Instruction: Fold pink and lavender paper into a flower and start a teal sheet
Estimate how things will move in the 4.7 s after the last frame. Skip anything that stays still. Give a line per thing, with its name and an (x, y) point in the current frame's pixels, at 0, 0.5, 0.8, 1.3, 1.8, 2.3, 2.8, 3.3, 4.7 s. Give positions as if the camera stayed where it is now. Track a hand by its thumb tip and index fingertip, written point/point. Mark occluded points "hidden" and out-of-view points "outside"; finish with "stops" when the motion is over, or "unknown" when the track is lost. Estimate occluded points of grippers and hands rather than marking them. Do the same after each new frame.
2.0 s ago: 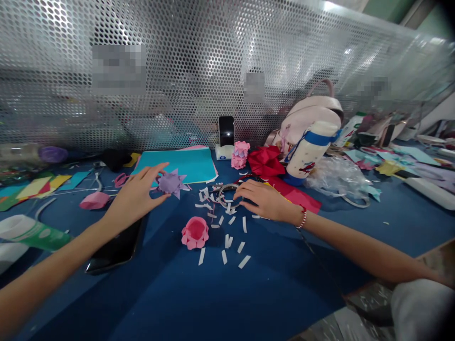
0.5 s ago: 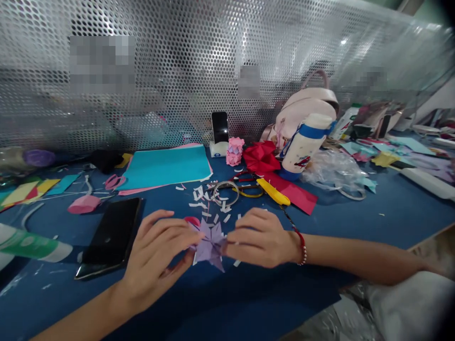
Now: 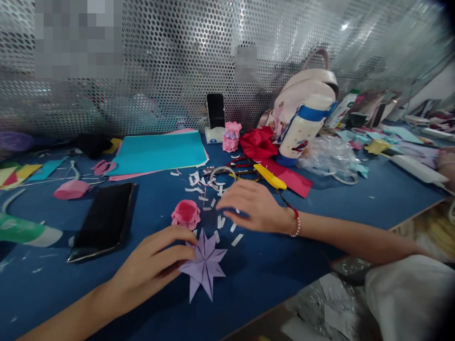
thin white tape roll: (223, 177) (223, 167) (218, 161) (199, 198) (182, 205) (181, 206) (189, 202) (194, 204) (194, 199)
left hand: (183, 252)/(195, 262) (167, 249)/(191, 249) (177, 218)/(191, 201) (200, 209)/(192, 173) (187, 203)/(186, 181) (159, 191)/(180, 185) (198, 214)/(184, 175) (198, 219)/(182, 179) (185, 207)/(174, 199)
right hand: (224, 215)/(219, 211) (231, 175)/(228, 181) (220, 171)/(218, 173) (199, 211)/(194, 205) (201, 222)/(189, 214) (203, 220)/(193, 215) (200, 220)/(191, 214) (199, 222)/(187, 216) (200, 219)/(188, 214)

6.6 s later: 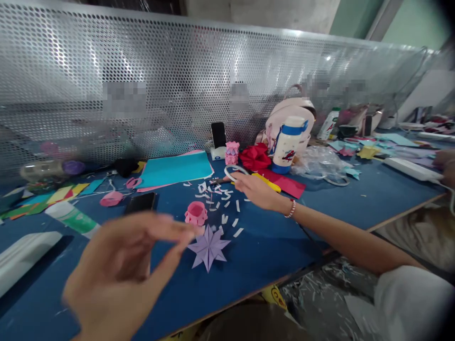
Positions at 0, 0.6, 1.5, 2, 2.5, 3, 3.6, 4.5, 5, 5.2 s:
lavender origami star: (208, 247) (208, 247) (208, 247) (209, 248) (207, 248) (209, 247) (210, 247) (205, 248) (200, 246) (198, 242)
thin white tape roll: (237, 174) (237, 179) (236, 186) stops
short white tape strip: hidden (208, 204) (207, 228) (209, 237) hidden hidden hidden hidden hidden hidden
left hand: (185, 242)/(169, 223) (192, 207)/(184, 193) (204, 230)/(205, 231) (204, 231)/(205, 231) (201, 230)/(204, 231) (202, 231)/(205, 231) (205, 232)/(205, 230) (202, 233)/(203, 231) (200, 227)/(194, 233) (197, 225)/(191, 230)
right hand: (235, 180)/(227, 182) (210, 202)/(216, 206) (209, 231)/(199, 203) (209, 230)/(209, 228) (203, 223)/(199, 222) (203, 221)/(199, 222) (203, 221)/(198, 220) (199, 226)/(199, 227) (204, 225)/(201, 227) (205, 224)/(193, 222)

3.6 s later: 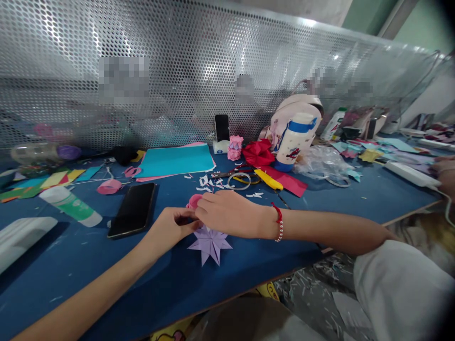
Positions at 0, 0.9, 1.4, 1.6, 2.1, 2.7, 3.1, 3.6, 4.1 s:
lavender origami star: (210, 241) (206, 242) (201, 239) (199, 235) (205, 243) (211, 249) (231, 247) stops
thin white tape roll: (240, 181) (240, 181) (240, 181) (240, 181) (240, 181) (240, 181) (238, 181) (236, 181) (224, 176)
short white tape strip: hidden hidden hidden hidden (204, 224) (211, 233) (224, 231) stops
left hand: (206, 225)/(206, 224) (204, 226)/(204, 225) (202, 220)/(196, 225) (200, 218)/(192, 222) (204, 220)/(195, 229) (213, 228)/(208, 235) (206, 219)/(204, 222) (211, 228)/(218, 223) (201, 212)/(206, 206)
right hand: (205, 214)/(200, 213) (201, 219)/(201, 219) (206, 218)/(203, 220) (208, 217)/(195, 214) (208, 213)/(195, 198) (208, 223)/(209, 229) (224, 181)/(220, 186) (238, 188)/(241, 186) (229, 180)/(222, 174)

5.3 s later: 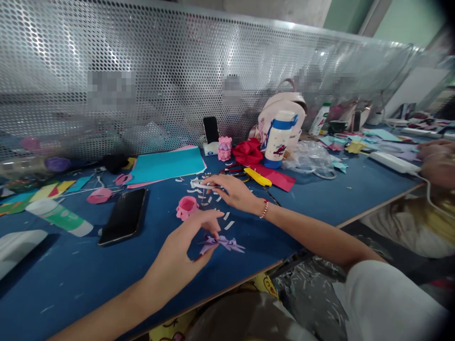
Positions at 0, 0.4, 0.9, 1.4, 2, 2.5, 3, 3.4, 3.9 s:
lavender origami star: (222, 243) (215, 239) (210, 231) (204, 228) (201, 205) (204, 207) (202, 207) (198, 210) (193, 208)
thin white tape roll: (205, 187) (206, 187) (206, 192) (203, 201) hidden hidden hidden hidden hidden
left hand: (211, 238)/(222, 217) (194, 235)/(215, 227) (191, 229)/(206, 216) (188, 225)/(198, 231) (188, 206)/(191, 205) (199, 217)/(195, 218) (196, 214)/(192, 216) (198, 214)/(196, 211) (192, 211)/(186, 211)
right hand: (213, 189)/(203, 186) (213, 189)/(203, 186) (214, 194)/(202, 191) (201, 221)/(193, 209) (202, 214)/(204, 201) (200, 217)/(201, 212) (201, 211)/(203, 204) (199, 213)/(207, 212) (200, 218)/(199, 202)

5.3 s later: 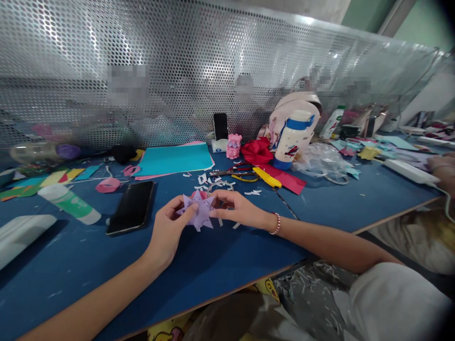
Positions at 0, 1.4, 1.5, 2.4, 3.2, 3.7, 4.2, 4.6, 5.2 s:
lavender origami star: (200, 209) (201, 210) (201, 210) (199, 207) (199, 203) (201, 201) (216, 238) (211, 245) (211, 245)
thin white tape roll: hidden hidden hidden hidden hidden hidden (221, 192) (219, 191) (217, 175)
left hand: (200, 204)/(197, 205) (209, 211)/(206, 204) (210, 212)/(206, 205) (206, 210)/(202, 204) (206, 209)/(201, 197) (203, 206)/(203, 203) (206, 227)/(220, 238) (184, 225)/(211, 231) (218, 181)/(220, 165)
right hand: (207, 215)/(211, 211) (210, 216)/(215, 209) (210, 219)/(215, 210) (208, 216)/(214, 211) (209, 207)/(214, 204) (212, 207)/(214, 201) (226, 178)/(222, 177) (223, 202)/(227, 198) (224, 184)/(227, 182)

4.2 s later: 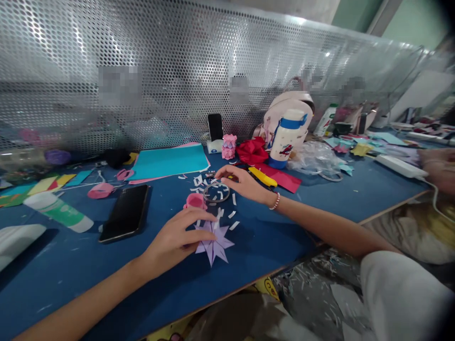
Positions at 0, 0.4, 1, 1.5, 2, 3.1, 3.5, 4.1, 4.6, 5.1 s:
thin white tape roll: (217, 193) (215, 193) (211, 177) (224, 172) (217, 180) (218, 178) (219, 168) (227, 175) (233, 180) (233, 180)
short white tape strip: hidden hidden hidden hidden hidden hidden hidden (217, 179) (212, 201) (205, 228)
left hand: (202, 230)/(217, 240) (179, 229)/(207, 234) (213, 183)/(214, 167) (221, 178)/(225, 178) (219, 183)/(221, 182) (223, 190)/(242, 186) unknown
right hand: (221, 179)/(217, 179) (219, 204)/(223, 200) (219, 185)/(222, 184) (222, 184)/(225, 185) (221, 187)/(222, 191) (223, 185)/(225, 190) (231, 166)/(224, 170) (221, 179)/(223, 184) (215, 197)/(218, 202) (205, 225)/(210, 226)

